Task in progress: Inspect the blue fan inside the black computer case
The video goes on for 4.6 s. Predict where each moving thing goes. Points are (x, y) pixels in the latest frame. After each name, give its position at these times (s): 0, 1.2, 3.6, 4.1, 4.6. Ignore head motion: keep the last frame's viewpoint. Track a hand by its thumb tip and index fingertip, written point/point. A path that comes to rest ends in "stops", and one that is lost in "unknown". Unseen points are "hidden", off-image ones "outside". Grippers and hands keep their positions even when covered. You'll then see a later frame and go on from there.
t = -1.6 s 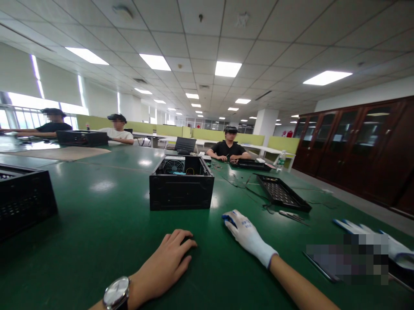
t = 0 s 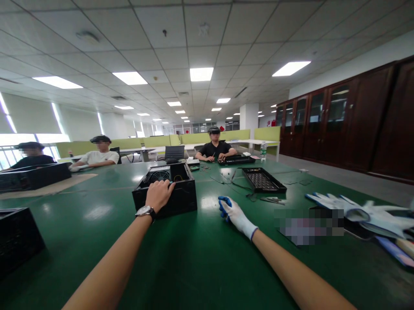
black open computer case with blue fan: (167, 189) (170, 283) (170, 283) (169, 256) (168, 237)
right hand: (221, 199)/(220, 200) (224, 202)/(222, 202) (158, 281)/(167, 272) unknown

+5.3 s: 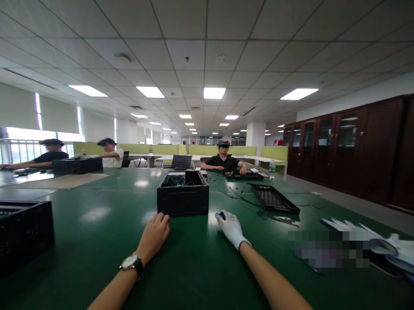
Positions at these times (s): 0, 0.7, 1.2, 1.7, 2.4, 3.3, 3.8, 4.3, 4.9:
black open computer case with blue fan: (184, 192) (184, 192) (184, 192) (184, 192) (185, 192) (184, 203) (182, 213) (179, 236) (179, 236)
left hand: (166, 225)/(169, 223) (162, 228)/(166, 223) (164, 229)/(166, 226) (164, 229)/(167, 226) (185, 192)/(184, 186) (182, 199)/(179, 198) unknown

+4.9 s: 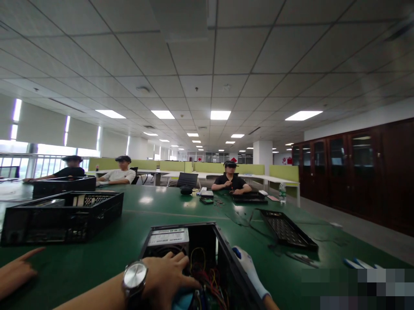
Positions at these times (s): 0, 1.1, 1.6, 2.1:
left hand: outside/(203, 288) outside outside outside

